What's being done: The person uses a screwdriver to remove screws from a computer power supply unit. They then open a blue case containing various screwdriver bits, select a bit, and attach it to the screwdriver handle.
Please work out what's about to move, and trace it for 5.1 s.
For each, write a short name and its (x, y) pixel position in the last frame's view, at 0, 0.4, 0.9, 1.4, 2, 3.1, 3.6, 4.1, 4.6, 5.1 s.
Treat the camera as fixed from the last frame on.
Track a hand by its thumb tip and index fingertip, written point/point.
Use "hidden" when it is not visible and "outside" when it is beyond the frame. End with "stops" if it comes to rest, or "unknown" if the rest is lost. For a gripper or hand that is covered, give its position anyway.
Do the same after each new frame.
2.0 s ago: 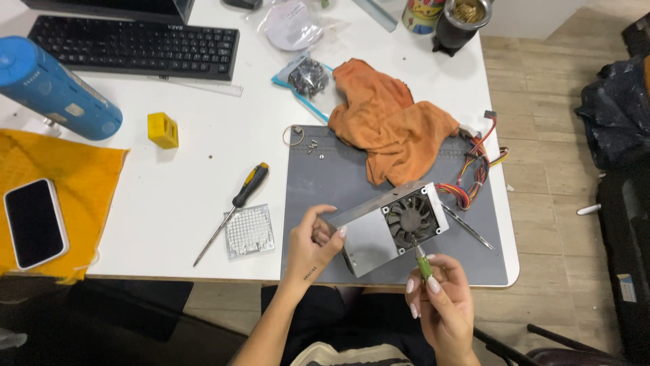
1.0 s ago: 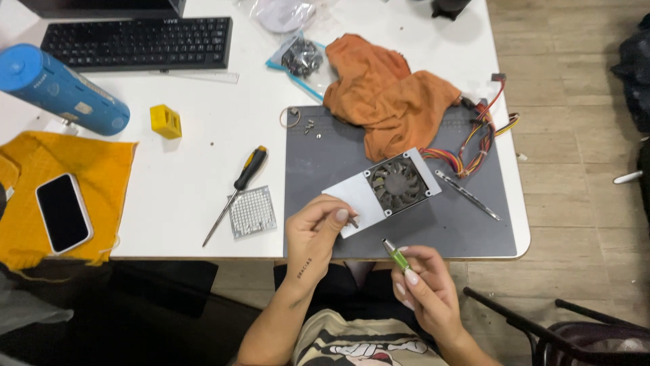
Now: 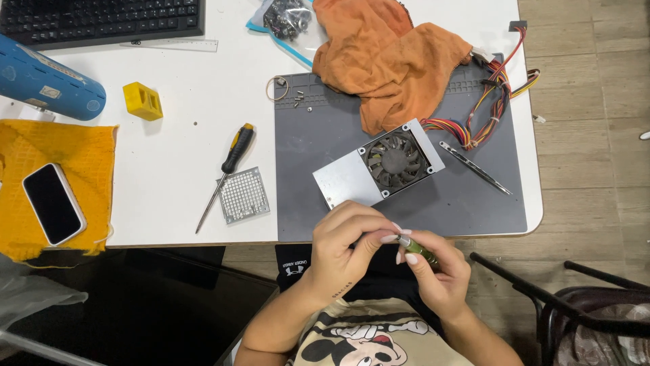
green precision screwdriver: (419, 252) (418, 251) (399, 248) (401, 252) (399, 238) (413, 276) (415, 265) (446, 225) (382, 232) (373, 243)
small metal screwdriver bit: (392, 237) (388, 230) (377, 225) (363, 221) (347, 218) (398, 240) (384, 209) (508, 216) (469, 190) (436, 169)
left hand: (390, 229)/(397, 229) (386, 225)/(390, 224) (373, 212)/(382, 217) (382, 214)/(388, 219) (346, 209)/(351, 210) (395, 237)/(403, 230) (383, 226)/(380, 201) (353, 211)/(341, 185) (362, 222)/(374, 205) (370, 229)/(381, 229)
right hand: (410, 253)/(405, 236) (407, 253)/(405, 237) (403, 246)/(380, 235) (402, 243)/(380, 235) (416, 255)/(421, 239) (408, 292)/(424, 280) (413, 314)/(396, 280) (394, 241)/(406, 230) (377, 250)/(366, 245) (368, 267)/(359, 258)

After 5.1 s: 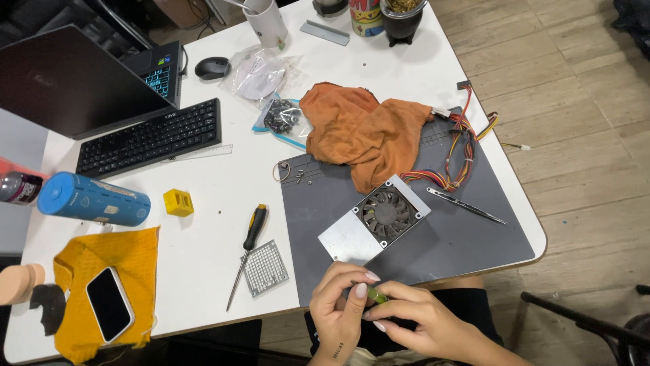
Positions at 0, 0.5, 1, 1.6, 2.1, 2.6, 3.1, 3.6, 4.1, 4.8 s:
silver computer power supply: (373, 223) (373, 223) (373, 223) (372, 228) (373, 230) (372, 234) (366, 236) (359, 239) (358, 237) (363, 238)
green precision screwdriver: (378, 297) (393, 249) (391, 255) (427, 256) (459, 255) (453, 298) (393, 285) (364, 278) (361, 270) (395, 279)
small metal screwdriver bit: (414, 221) (389, 209) (379, 213) (399, 229) (446, 210) (424, 319) (348, 289) (328, 271) (332, 269) hidden
left hand: (362, 283)/(375, 282) (355, 280)/(351, 262) (370, 280)/(317, 232) (371, 270)/(313, 227) (367, 271)/(324, 229) (375, 278)/(326, 237) (373, 286)/(325, 239) (371, 284)/(320, 240) (367, 280)/(319, 239) (369, 279)/(319, 239)
right hand: (377, 321)/(367, 313) (384, 296)/(374, 266) (384, 306)/(377, 273) (400, 304)/(437, 244) (440, 288)/(449, 271) (473, 274)/(456, 283) (421, 290)/(410, 276) (376, 289)/(375, 274) (356, 275)/(360, 263) (372, 282)/(369, 256)

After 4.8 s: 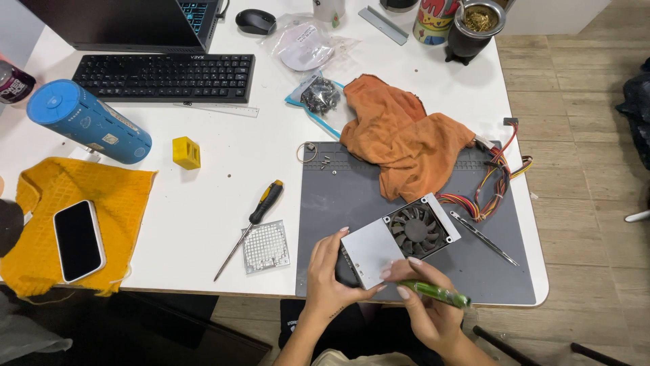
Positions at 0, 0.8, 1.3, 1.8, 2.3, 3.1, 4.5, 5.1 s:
silver computer power supply: (398, 242) (412, 252) (413, 237) (415, 257) (411, 259) (411, 260) (408, 258) (413, 243)
green precision screwdriver: (434, 292) (423, 316) (451, 304) (462, 307) (542, 303) (546, 280) (515, 293) (554, 328)
left hand: (384, 283)/(344, 230) (363, 275)/(366, 245) (362, 263)/(363, 216) (373, 273)/(354, 232) (378, 278)/(356, 227) (378, 281)/(357, 233) (377, 279)/(356, 231) (379, 263)/(353, 214)
right hand: (403, 289)/(412, 262) (407, 311)/(419, 318) (436, 297)/(443, 309) (445, 299)/(450, 315) (519, 286)/(506, 292) (602, 282)/(533, 293) (537, 287)/(505, 303) (604, 343)/(528, 335)

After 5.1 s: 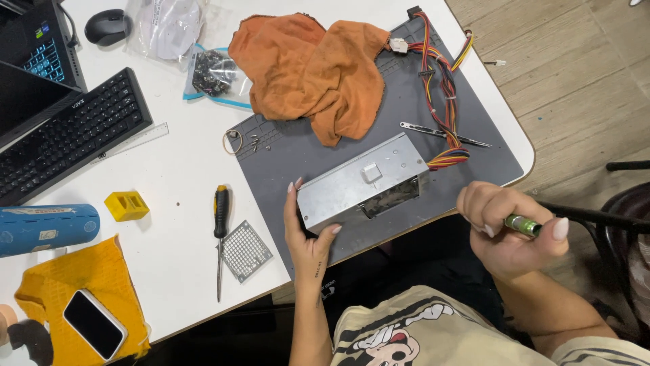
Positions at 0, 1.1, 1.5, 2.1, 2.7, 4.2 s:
silver computer power supply: (363, 185) (356, 174) stops
green precision screwdriver: (514, 222) (487, 204) (468, 212) (432, 202) (402, 218) (431, 186)
small metal screwdriver bit: hidden hidden hidden (400, 175) (363, 194) (394, 158)
left hand: (337, 224)/(291, 187) (318, 192)/(296, 170) (312, 189)/(294, 168) (307, 191)/(291, 170) stops
right hand: (564, 222)/(496, 234) (500, 178)/(474, 203) (474, 190)/(448, 188) (412, 208)/(414, 188) (388, 226)/(386, 210) (419, 190)/(422, 179)

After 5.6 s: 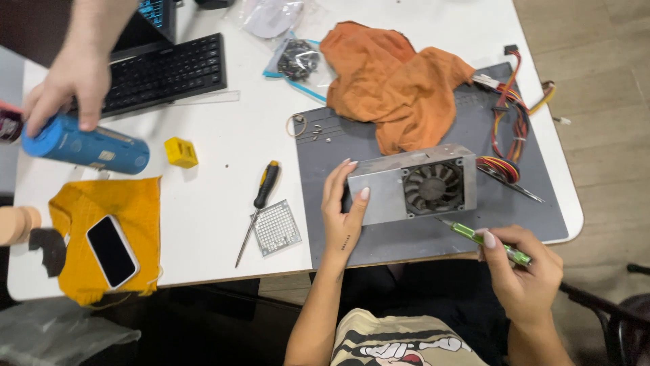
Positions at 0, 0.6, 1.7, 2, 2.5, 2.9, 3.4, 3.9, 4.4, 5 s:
silver computer power supply: (410, 187) (407, 169) stops
green precision screwdriver: (489, 243) (487, 236) (426, 250) (438, 243) (445, 236) (451, 236) (420, 235) (376, 237) (366, 237) (352, 237)
blue roll-up screwdriver bit case: (87, 146) (87, 146) (87, 146) (87, 146) (232, 130) (241, 130) (245, 128) (245, 135) stops
blue cylindrical tube: hidden hidden hidden hidden hidden hidden (225, 130) (225, 130) (214, 131) (190, 175)
small metal screwdriver bit: (442, 220) (436, 218) (387, 232) (400, 220) (413, 212) (425, 212) (394, 214) (352, 221) (343, 224) (328, 230)
left hand: (364, 189)/(355, 166) (348, 173)/(340, 153) (388, 228)/(386, 230) (323, 203)/(314, 199) (251, 167)/(234, 166) (220, 131)/(212, 134) (211, 168)/(201, 158) (249, 166)/(232, 155) (222, 157)/(198, 131) (194, 193)/(174, 177)
right hand: (488, 232)/(483, 237) (488, 229)/(487, 230) (425, 256)/(412, 246) (436, 250)/(425, 238) (441, 238)/(438, 242) (443, 239)/(449, 252) (413, 240)/(421, 252) (370, 241)/(378, 251) (359, 242)/(365, 247) (346, 243)/(350, 246)

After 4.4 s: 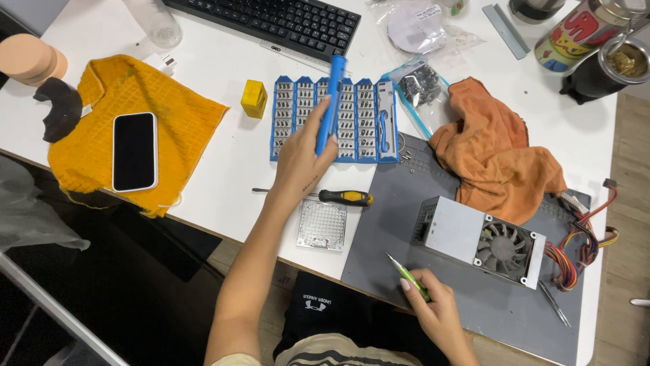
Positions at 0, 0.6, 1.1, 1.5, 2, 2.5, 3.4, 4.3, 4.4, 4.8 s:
green precision screwdriver: (411, 282) (399, 274) (397, 265) (398, 260) (395, 250) (390, 252) (386, 250) stops
blue cylindrical tube: (330, 105) (261, 126) (258, 132) stops
small metal screwdriver bit: (389, 256) (372, 253) (375, 243) (378, 238) (391, 223) (395, 196) (381, 188) stops
left hand: (332, 135)/(326, 98) (265, 147)/(254, 121) (336, 164)/(335, 156) (394, 179)/(394, 172) (395, 198)/(401, 198) (398, 188)/(400, 187) (387, 166)/(382, 158) (365, 102)/(366, 99) (363, 100)/(365, 100) (359, 99)/(359, 104)
right hand: (404, 282)/(403, 289) (392, 278)/(391, 281) (392, 267)/(388, 271) (392, 264)/(389, 268) (394, 250)/(383, 264) (390, 253)/(380, 263) (384, 254)/(375, 261) stops

